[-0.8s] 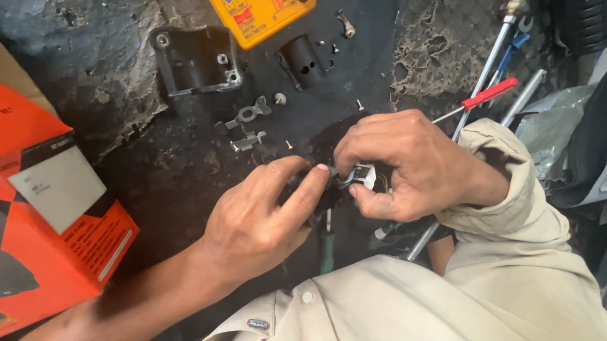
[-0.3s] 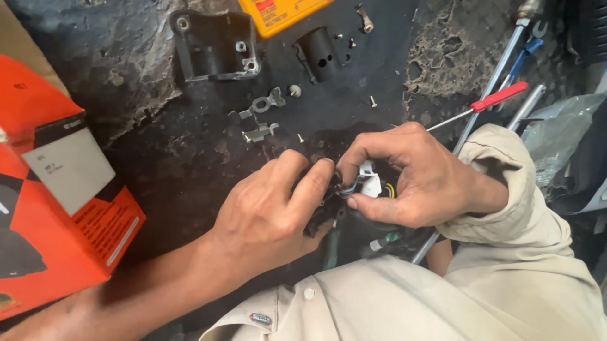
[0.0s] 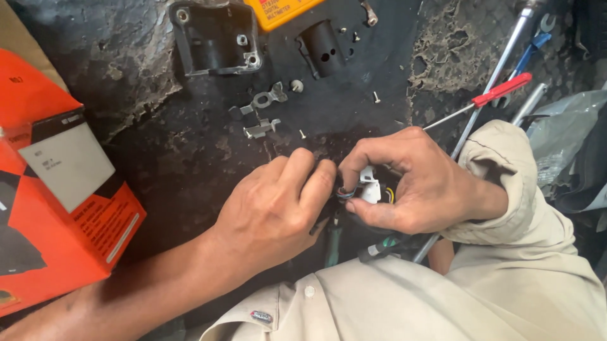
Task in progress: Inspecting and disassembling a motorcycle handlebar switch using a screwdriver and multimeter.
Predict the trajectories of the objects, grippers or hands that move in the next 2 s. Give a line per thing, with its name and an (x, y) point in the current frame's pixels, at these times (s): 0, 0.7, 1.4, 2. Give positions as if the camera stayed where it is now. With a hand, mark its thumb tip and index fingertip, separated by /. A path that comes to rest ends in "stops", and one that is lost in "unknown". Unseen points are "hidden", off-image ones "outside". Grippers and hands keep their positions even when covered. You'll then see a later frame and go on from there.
black handlebar switch assembly with wiring: (332, 199) (335, 202) (357, 174) (360, 173)
left hand: (319, 213)/(328, 163) (310, 216)/(338, 164) (327, 186)/(342, 143) (345, 192)/(354, 159)
right hand: (355, 207)/(351, 188) (360, 208)/(364, 189) (378, 177)/(358, 143) (356, 155)/(331, 159)

